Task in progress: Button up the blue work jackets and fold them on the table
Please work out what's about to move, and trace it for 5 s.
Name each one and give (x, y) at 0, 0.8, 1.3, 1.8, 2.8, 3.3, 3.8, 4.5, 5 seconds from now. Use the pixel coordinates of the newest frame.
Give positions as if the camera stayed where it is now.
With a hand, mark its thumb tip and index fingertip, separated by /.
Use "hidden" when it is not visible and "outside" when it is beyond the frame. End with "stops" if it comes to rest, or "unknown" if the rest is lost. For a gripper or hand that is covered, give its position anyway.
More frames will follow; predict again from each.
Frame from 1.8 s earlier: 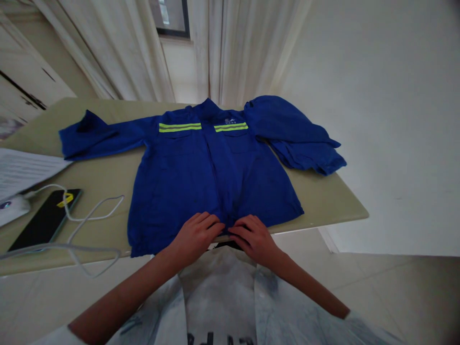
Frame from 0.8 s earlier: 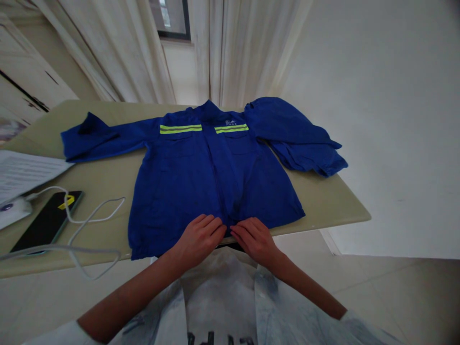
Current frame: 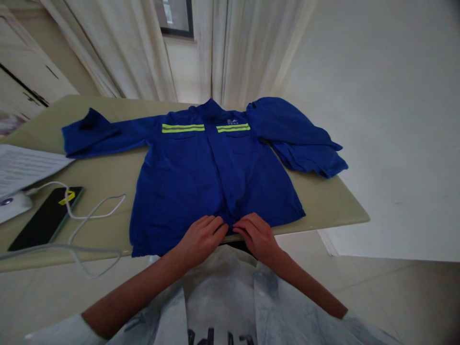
left hand: (224, 231)/(224, 233) (226, 230)/(226, 231) (231, 231)/(230, 228) (231, 228)/(231, 227) (229, 231)/(230, 230) (230, 230)/(231, 231) (226, 231)/(228, 233) (226, 228)/(227, 231) (228, 226)/(230, 224)

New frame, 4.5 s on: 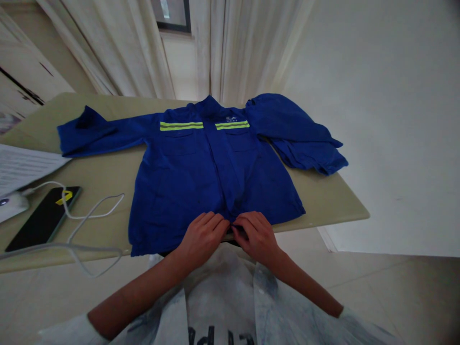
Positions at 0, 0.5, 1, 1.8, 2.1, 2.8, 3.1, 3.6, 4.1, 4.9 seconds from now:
right hand: (235, 226)/(233, 226) (234, 226)/(231, 222) (234, 227)/(230, 223) (232, 226)/(229, 227) (233, 226)/(228, 222) (232, 229)/(229, 228) (232, 230)/(229, 232) (230, 226)/(226, 220) (229, 227)/(225, 221) (232, 229)/(229, 230)

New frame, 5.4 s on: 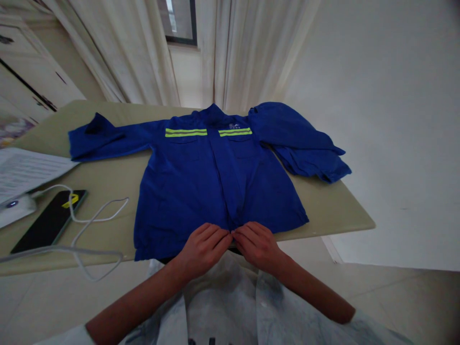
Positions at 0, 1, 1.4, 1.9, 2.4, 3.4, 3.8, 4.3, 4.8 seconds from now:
left hand: (227, 241)/(230, 240) (225, 247)/(232, 246) (226, 249)/(233, 246) (231, 247)/(234, 246) (228, 245)/(233, 241) (232, 251)/(236, 247) (224, 232)/(225, 227) (224, 234)/(229, 218) (223, 239)/(232, 225)
right hand: (235, 237)/(233, 239) (231, 237)/(229, 232) (233, 236)/(232, 233) (233, 230)/(234, 229) (232, 237)/(238, 235) (226, 204)/(229, 202) (227, 215)/(229, 202) (242, 209)/(232, 205) (229, 220)/(229, 208)

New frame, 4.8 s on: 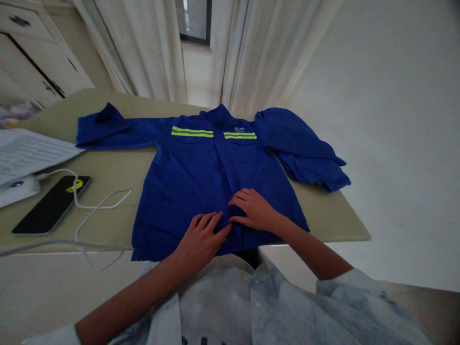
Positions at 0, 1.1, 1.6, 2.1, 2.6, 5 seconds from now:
blue work jacket with yellow reflective stripes: (218, 178) (217, 181) (216, 174) (219, 167) (220, 170) (223, 172)
left hand: (222, 237)/(232, 224) (218, 245)/(242, 223) (175, 148)/(179, 141) (215, 124)/(202, 112) unknown
right hand: (229, 219)/(229, 207) (226, 189)/(229, 191) (229, 139)/(225, 136) (231, 146)/(229, 144) (231, 146)/(229, 145) (254, 111)/(246, 119)

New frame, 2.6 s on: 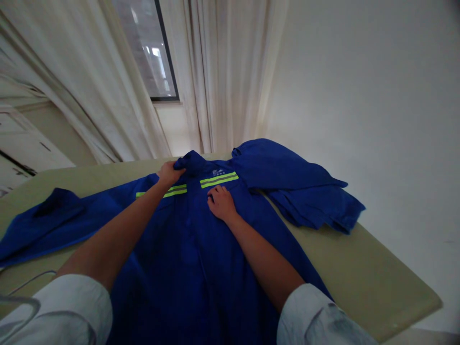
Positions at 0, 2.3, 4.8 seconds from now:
blue work jacket with yellow reflective stripes: (200, 235) (191, 260) (190, 261)
right hand: (209, 197)/(207, 195) (219, 161)/(214, 169) (212, 180)/(208, 163)

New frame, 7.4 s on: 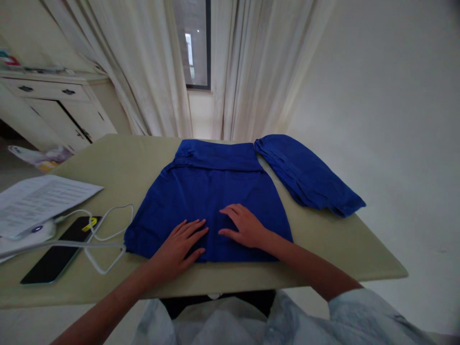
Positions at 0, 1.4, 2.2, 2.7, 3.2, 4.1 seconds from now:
blue work jacket with yellow reflective stripes: (214, 196) (220, 210) (221, 172) (217, 180) (219, 182) (289, 207)
left hand: (202, 248)/(210, 229) (145, 296)/(179, 269) (167, 151)/(148, 141) (184, 164)/(180, 169) (183, 165)/(177, 165) (234, 191)/(232, 183)
right hand: (218, 234)/(217, 212) (286, 280)/(278, 239) (269, 146)/(282, 131) (260, 171)/(266, 171) (264, 179)/(269, 176) (350, 152)/(351, 151)

